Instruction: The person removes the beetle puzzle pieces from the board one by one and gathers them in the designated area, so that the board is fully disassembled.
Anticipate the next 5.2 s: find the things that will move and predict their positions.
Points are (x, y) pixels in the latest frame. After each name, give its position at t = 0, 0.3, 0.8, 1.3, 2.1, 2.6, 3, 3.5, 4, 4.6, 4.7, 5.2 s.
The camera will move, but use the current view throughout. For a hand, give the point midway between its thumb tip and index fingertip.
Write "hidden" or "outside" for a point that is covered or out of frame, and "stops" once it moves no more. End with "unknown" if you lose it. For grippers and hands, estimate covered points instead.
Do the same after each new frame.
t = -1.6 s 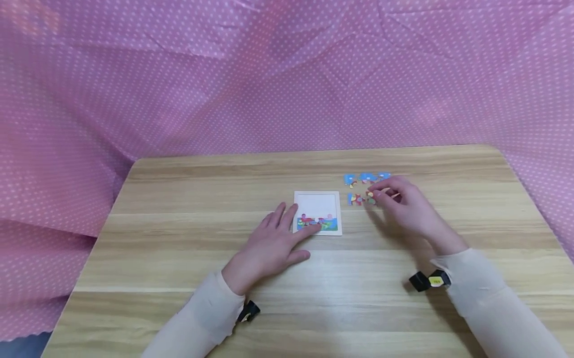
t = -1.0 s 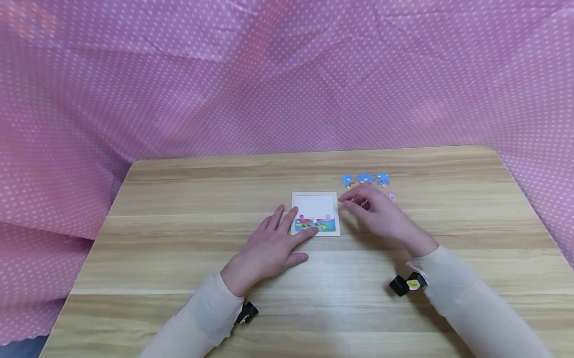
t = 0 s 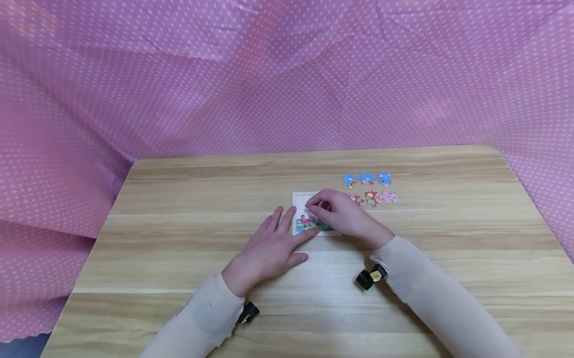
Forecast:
blue and red corner puzzle piece: (302, 224) (302, 224) (302, 224) (301, 224) (302, 225) (304, 219) (305, 218) (313, 218) (328, 219) (342, 223) (346, 223) (355, 224)
right hand: (305, 208) (303, 207) (299, 214) (299, 215) (299, 217) (301, 211) (302, 209) (310, 207) (324, 210) (339, 213) (342, 213) (350, 215)

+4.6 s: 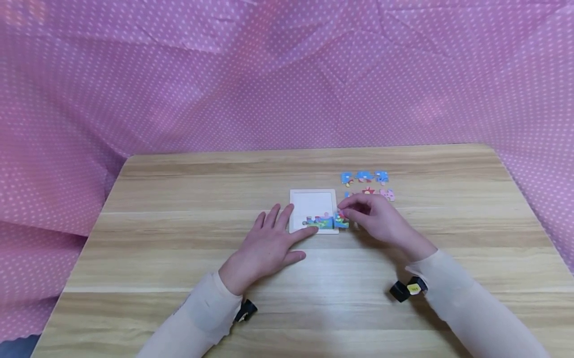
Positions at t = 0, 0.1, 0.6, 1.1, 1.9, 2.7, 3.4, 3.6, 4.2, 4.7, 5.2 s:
blue and red corner puzzle piece: (340, 221) (343, 221) (352, 222) stops
right hand: (337, 211) (340, 211) (348, 213) (349, 210) (349, 214) (350, 213) (345, 212) (341, 212) (321, 210) (309, 209) (306, 214)

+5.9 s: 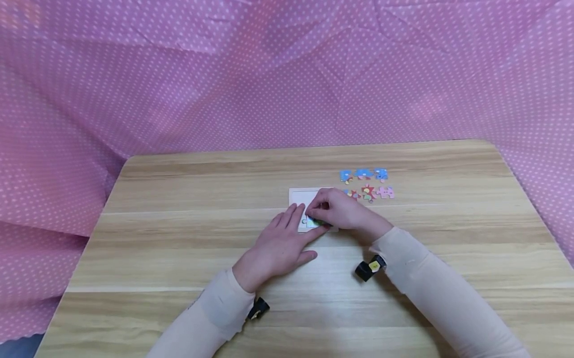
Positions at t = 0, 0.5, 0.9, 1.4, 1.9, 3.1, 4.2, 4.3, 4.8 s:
green edge puzzle piece: (312, 222) (312, 222) (312, 222) (316, 219) (319, 216) (348, 215) (372, 217) stops
right hand: (304, 214) (304, 215) (303, 216) (308, 213) (312, 210) (342, 208) (366, 210) stops

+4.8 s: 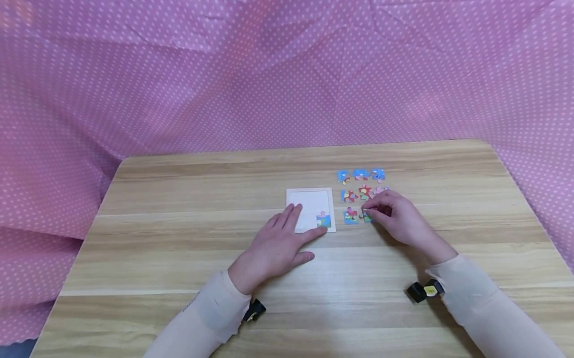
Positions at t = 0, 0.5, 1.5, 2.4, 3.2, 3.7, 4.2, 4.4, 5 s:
right hand: (362, 211) (361, 214) (353, 209) (321, 210) (318, 215) (318, 214) (320, 215) stops

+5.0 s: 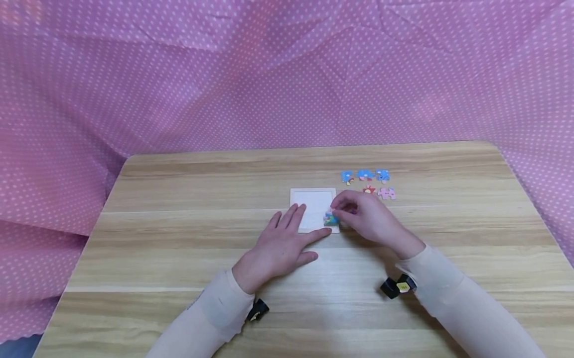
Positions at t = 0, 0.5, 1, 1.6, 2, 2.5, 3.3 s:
blue-green corner puzzle piece with pink tab: (331, 219) (346, 217) (358, 213) (379, 214) (391, 214) (394, 216) (394, 218)
right hand: (327, 213) (340, 210) (355, 206) (375, 206) (388, 207) stops

